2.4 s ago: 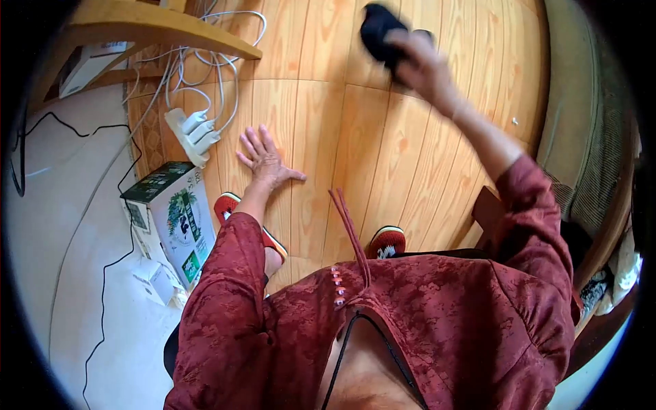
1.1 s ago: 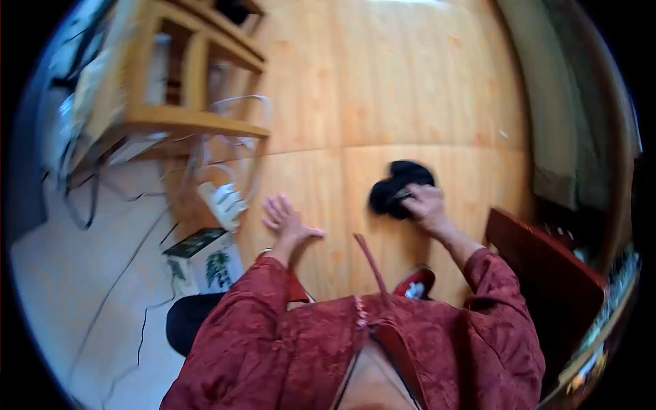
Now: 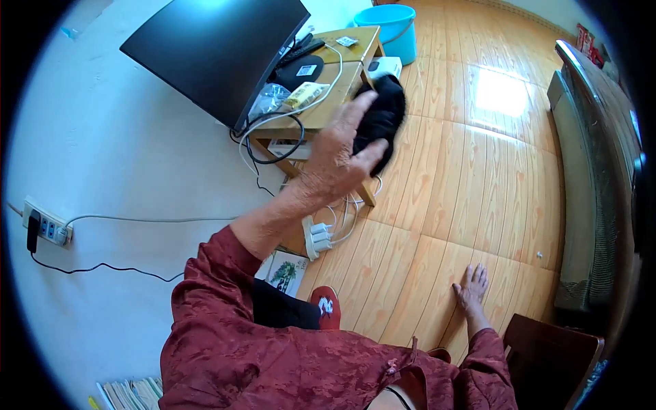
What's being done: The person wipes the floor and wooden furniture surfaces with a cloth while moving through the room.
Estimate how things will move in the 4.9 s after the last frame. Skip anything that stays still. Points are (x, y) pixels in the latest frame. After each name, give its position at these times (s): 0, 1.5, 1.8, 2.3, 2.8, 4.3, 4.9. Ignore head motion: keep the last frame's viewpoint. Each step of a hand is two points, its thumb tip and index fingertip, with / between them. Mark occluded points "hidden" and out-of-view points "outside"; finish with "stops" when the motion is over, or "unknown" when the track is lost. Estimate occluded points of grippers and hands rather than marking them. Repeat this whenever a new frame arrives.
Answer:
black cloth: (380, 119) (321, 37) (324, 51) outside (336, 37) (366, 126) (376, 174)
left hand: (383, 144)/(374, 93) (310, 27)/(301, 29) (320, 45)/(313, 46) outside (326, 29)/(318, 30) (362, 147)/(360, 140) (380, 185)/(382, 182)

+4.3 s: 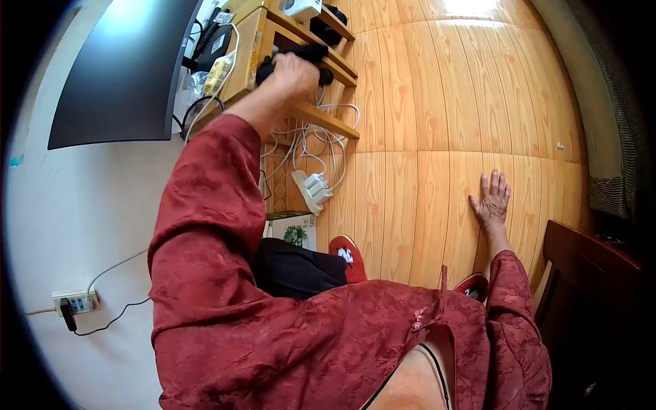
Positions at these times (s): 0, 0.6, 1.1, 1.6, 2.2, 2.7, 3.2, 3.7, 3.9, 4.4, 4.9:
black cloth: (297, 64) (334, 107) (324, 46) (382, 107) (308, 114) (334, 151) (277, 129) (239, 138) (256, 141) (308, 148) (392, 233)
white charging cable: (328, 146) (328, 146) (328, 146) (328, 146) (328, 146) (328, 146) (328, 146) (328, 146) (328, 146) (326, 183) (372, 182)
left hand: (302, 87)/(299, 81) (343, 117)/(344, 112) (334, 59)/(328, 55) (372, 111)/(377, 101) (315, 124)/(323, 110) (319, 154)/(318, 144) (266, 143)/(256, 131) (237, 139)/(227, 140) (253, 138)/(243, 139) (301, 150)/(298, 142) (385, 249)/(403, 256)

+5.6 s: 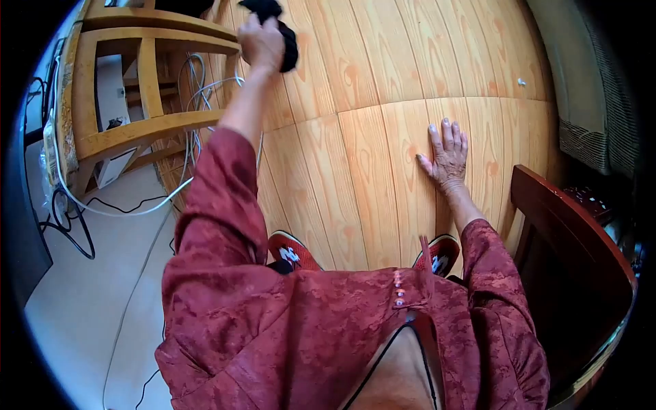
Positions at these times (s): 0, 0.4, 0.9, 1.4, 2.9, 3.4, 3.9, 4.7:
black cloth: (275, 35) (393, 156) (378, 85) (494, 208) (532, 172) (542, 184) (552, 197) (499, 229)
white charging cable: (205, 113) (267, 107) stops
left hand: (273, 19)/(264, 20) (381, 184)/(392, 179) (380, 68)/(383, 62) (374, 131)/(363, 95) (361, 134)/(350, 100) stops
right hand: (419, 155)/(432, 126) (427, 150)/(433, 126) (429, 142)/(443, 111) (495, 201)/(506, 189) (530, 181)/(535, 173) (597, 175)/(596, 171) (541, 221)/(543, 216) (513, 236)/(514, 226)

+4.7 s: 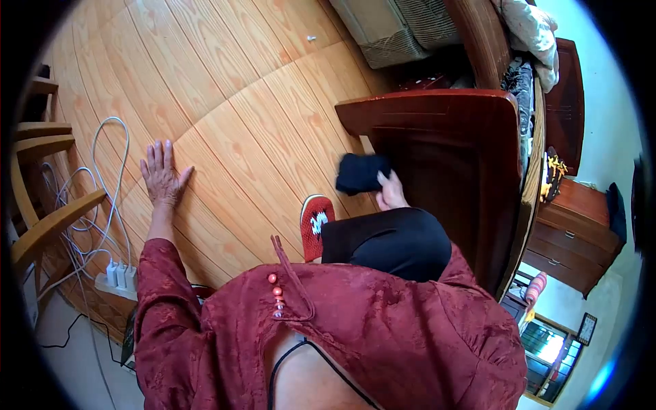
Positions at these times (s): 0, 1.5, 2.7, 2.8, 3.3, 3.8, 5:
black cloth: (362, 173) (352, 87) (312, 32) (316, 40) outside (326, 36) (154, 8)
right hand: (379, 171)/(376, 162) (356, 78)/(375, 90) (331, 31)/(330, 22) (316, 40)/(333, 31) outside (322, 24)/(335, 33) (158, 1)/outside

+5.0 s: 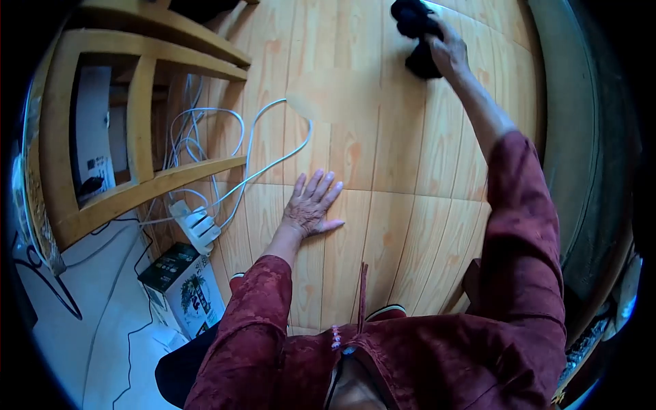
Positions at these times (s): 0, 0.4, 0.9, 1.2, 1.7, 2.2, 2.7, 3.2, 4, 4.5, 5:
black cloth: (419, 36) (331, 124) (281, 71) (327, 0) (368, 99) (418, 194) (497, 109) (518, 146) (456, 144) (411, 197) (412, 200)
white charging cable: (256, 164) (256, 164) (256, 164) (256, 164) (256, 164) (256, 164) (256, 164) (256, 164) (256, 164) (256, 164) (245, 150)
left hand: (341, 223)/(339, 184) (341, 224)/(340, 185) (340, 224)/(340, 184) (341, 223)/(339, 184) (341, 222)/(340, 185) (341, 223)/(340, 185) (341, 223)/(340, 184) (341, 222)/(339, 184) (342, 224)/(338, 185) (339, 221)/(336, 186) (237, 201)/(237, 193)
right hand: (429, 33)/(427, 16) (347, 128)/(327, 121) (286, 87)/(268, 80) (331, 4)/outside (379, 102)/(365, 94) (431, 211)/(420, 203) (510, 112)/(509, 102) (512, 126)/(533, 143) (453, 143)/(467, 129) (418, 206)/(420, 193) (413, 208)/(420, 193)

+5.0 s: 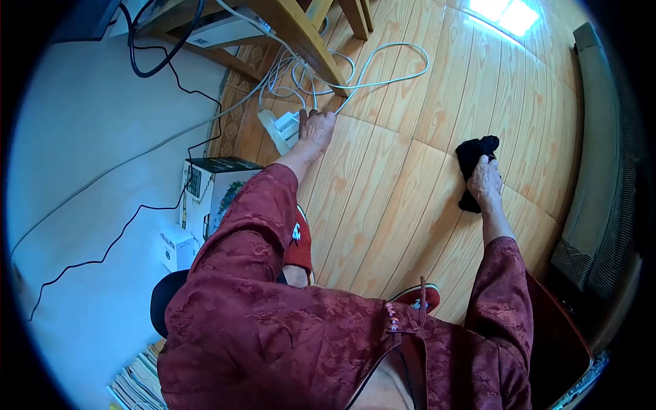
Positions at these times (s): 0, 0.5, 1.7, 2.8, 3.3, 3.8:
white charging cable: (354, 85) (340, 114) (291, 98) (282, 111) (275, 111) (274, 107)
white power strip with chargers: (281, 130) (262, 137) (274, 147) stops
left hand: (326, 126)/(329, 120) (301, 150)/(300, 151) (275, 106)/(271, 107) (287, 80)/(286, 72) (275, 98)/(275, 90) (346, 152)/(356, 134)
right hand: (476, 176)/(483, 164) (477, 176)/(484, 164) (475, 177)/(484, 165) (477, 177)/(484, 164) (476, 176)/(484, 163) (463, 192)/(466, 173)

